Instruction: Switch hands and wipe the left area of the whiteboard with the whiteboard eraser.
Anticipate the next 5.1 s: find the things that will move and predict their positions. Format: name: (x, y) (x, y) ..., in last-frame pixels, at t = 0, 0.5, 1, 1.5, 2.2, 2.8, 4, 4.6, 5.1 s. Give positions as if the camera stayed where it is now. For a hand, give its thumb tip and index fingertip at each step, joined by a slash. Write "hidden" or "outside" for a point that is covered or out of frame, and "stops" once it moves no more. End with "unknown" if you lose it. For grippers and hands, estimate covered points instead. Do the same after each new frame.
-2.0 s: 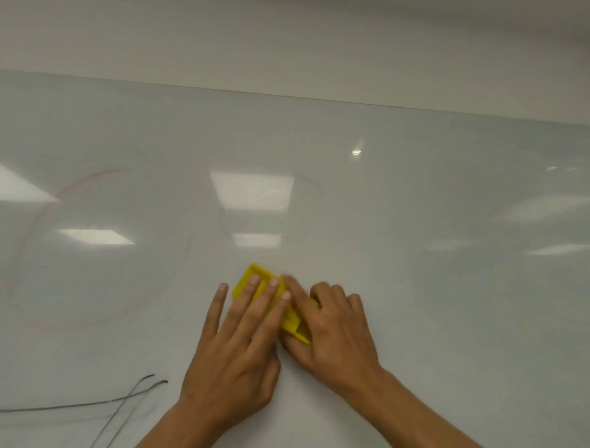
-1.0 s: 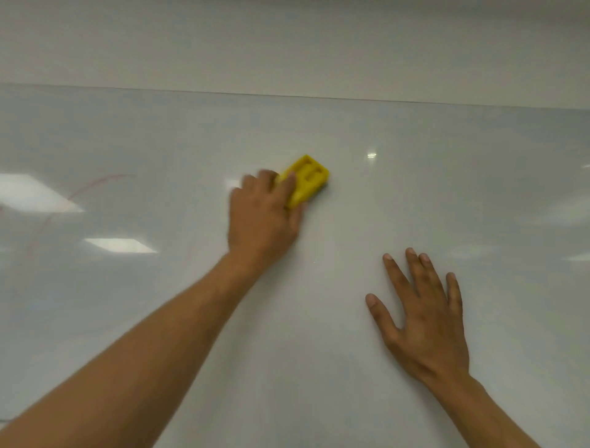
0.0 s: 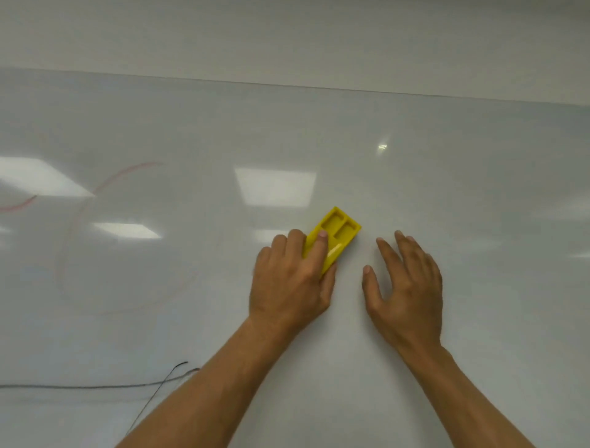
yellow whiteboard eraser: (324, 245) (242, 265) (205, 266) (223, 434) outside outside outside outside outside
left hand: (327, 263)/(313, 236) (247, 284)/(233, 257) (208, 287)/(195, 258) outside/(222, 418) outside outside/(140, 446) outside outside outside
right hand: (371, 268)/(383, 242) (335, 275)/(351, 249) (322, 281)/(332, 254) (269, 302)/(282, 268) (211, 358)/(229, 316) (231, 387)/(249, 345) outside/(291, 413) outside/(305, 410) outside/(305, 411)

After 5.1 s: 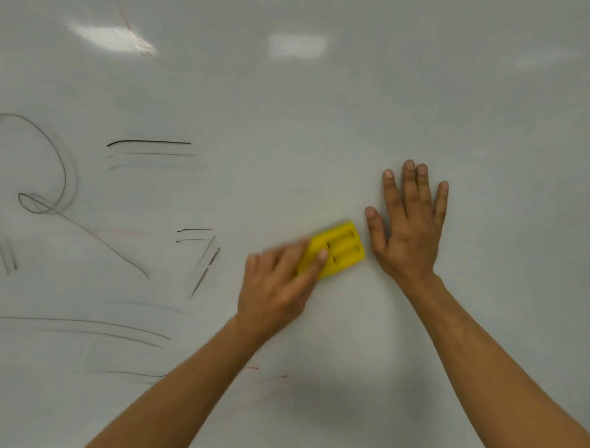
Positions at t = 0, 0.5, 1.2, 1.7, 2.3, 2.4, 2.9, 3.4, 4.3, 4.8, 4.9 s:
yellow whiteboard eraser: (324, 255) (322, 174) (312, 362) (259, 352) (191, 417) (197, 415) (269, 390) (250, 362) (330, 358) (333, 425) (304, 400)
left hand: (307, 270)/(320, 247) (317, 190)/(318, 161) (302, 381)/(311, 361) (281, 360)/(257, 331) (204, 409)/(159, 421) (210, 406)/(166, 421) (291, 395)/(258, 374) (266, 368)/(245, 344) (310, 372)/(340, 346) (317, 443)/(348, 423) (290, 413)/(322, 389)
right hand: (374, 202)/(396, 169) (399, 202)/(423, 169) (323, 246)/(335, 210) (315, 250)/(330, 212) (316, 250)/(331, 214) (315, 250)/(331, 214) (317, 250)/(330, 215) (316, 251)/(330, 215) (348, 273)/(357, 241) (346, 273)/(359, 241) (335, 272)/(350, 238)

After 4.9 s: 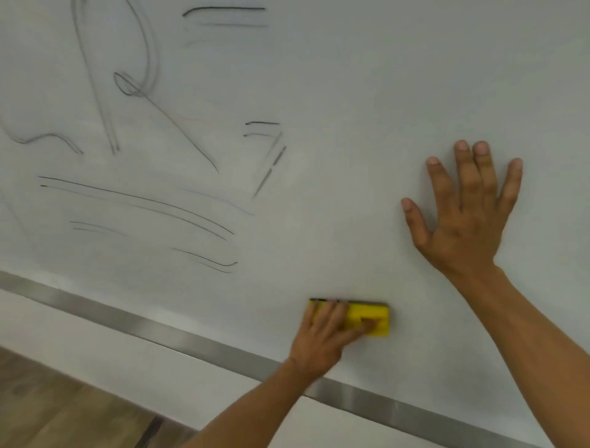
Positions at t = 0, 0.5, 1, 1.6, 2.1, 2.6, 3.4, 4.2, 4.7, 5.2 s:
yellow whiteboard eraser: (349, 318) (226, 90) (265, 198) (279, 231) (271, 155) (226, 121) (183, 75) (259, 89) (252, 32) (225, 15)
left hand: (334, 325)/(369, 313) (232, 112)/(217, 68) (247, 207)/(276, 186) (265, 241)/(291, 219) (268, 176)/(275, 139) (235, 139)/(218, 97) (199, 97)/(175, 53) (256, 110)/(268, 60) (251, 67)/(256, 3) (231, 51)/outside
right hand: (412, 193)/(442, 151) (329, 130)/(351, 90) (330, 131)/(353, 93) (328, 133)/(355, 92) (328, 134)/(351, 92) (328, 134)/(352, 94) (291, 135)/(308, 98) (317, 89)/(342, 42) (323, 82)/(353, 32) (322, 83)/(352, 33)

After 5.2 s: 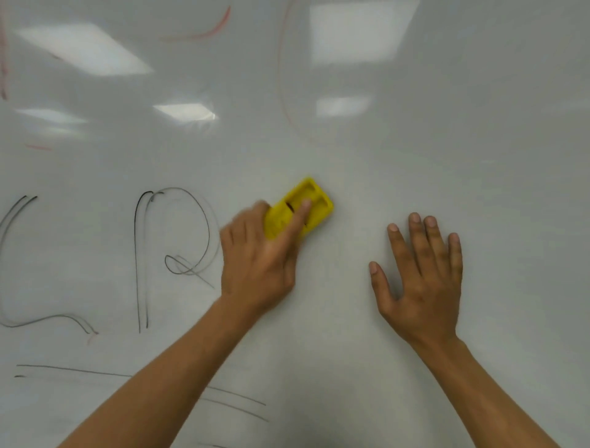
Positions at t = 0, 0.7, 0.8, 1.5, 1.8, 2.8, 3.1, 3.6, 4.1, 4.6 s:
yellow whiteboard eraser: (293, 214) (334, 206) (328, 167) (286, 47) (339, 85) outside outside outside outside (361, 24)
left hand: (294, 237)/(301, 197) (322, 221)/(354, 189) (317, 186)/(344, 149) (290, 73)/(294, 18) (329, 110)/(353, 56) outside (416, 15)/outside outside outside (367, 50)/outside
right hand: (378, 258)/(400, 223) (405, 191)/(425, 159) (409, 177)/(432, 143) (417, 139)/(435, 109) (421, 135)/(434, 110) (452, 75)/(481, 28) (456, 67)/(480, 32) (472, 59)/(492, 19) (474, 60)/(493, 19) (395, 77)/(406, 36)

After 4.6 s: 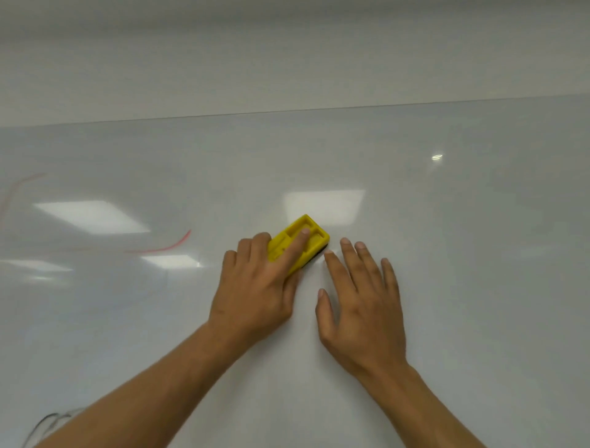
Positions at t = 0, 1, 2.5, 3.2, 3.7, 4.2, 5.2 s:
yellow whiteboard eraser: (292, 249) (106, 303) outside outside (24, 380) outside outside
left hand: (298, 269)/(299, 229) (119, 322)/(108, 278) outside outside (37, 402)/(22, 355) outside outside
right hand: (325, 291)/(332, 256) (239, 350)/(259, 301) (178, 435)/(201, 376) outside/(179, 404) outside/(179, 405) outside/(178, 406) outside

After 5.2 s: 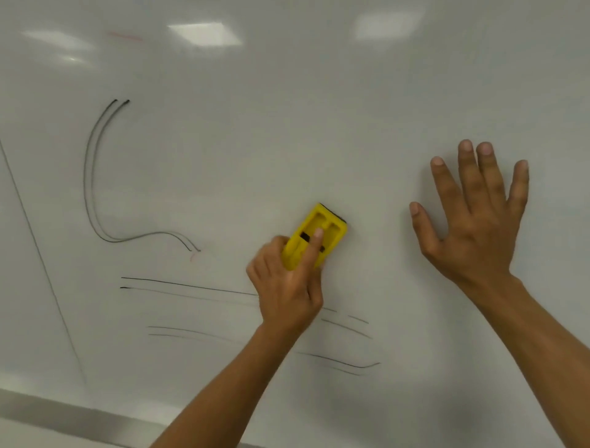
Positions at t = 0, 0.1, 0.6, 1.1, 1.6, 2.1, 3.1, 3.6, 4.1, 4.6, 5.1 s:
yellow whiteboard eraser: (312, 242) (338, 292) (331, 317) (371, 380) (267, 359) (404, 379) (357, 373) (448, 328) (296, 307) (259, 295) (277, 309)
left hand: (317, 258)/(314, 223) (333, 307)/(351, 279) (334, 333)/(334, 304) (355, 393)/(382, 369) (289, 355)/(251, 348) (427, 372)/(380, 360) (376, 365)/(334, 368) (465, 332)/(436, 307) (317, 304)/(273, 294) (280, 297)/(239, 281) (294, 316)/(271, 292)
right hand: (419, 199)/(448, 152) (419, 206)/(446, 163) (417, 238)/(438, 197) (416, 239)/(438, 199) (417, 241)/(436, 201) (417, 243)/(432, 204) (443, 242)/(450, 197) (443, 241)/(450, 198) (443, 238)/(451, 199) (361, 239)/(359, 208) (295, 227)/(294, 200)

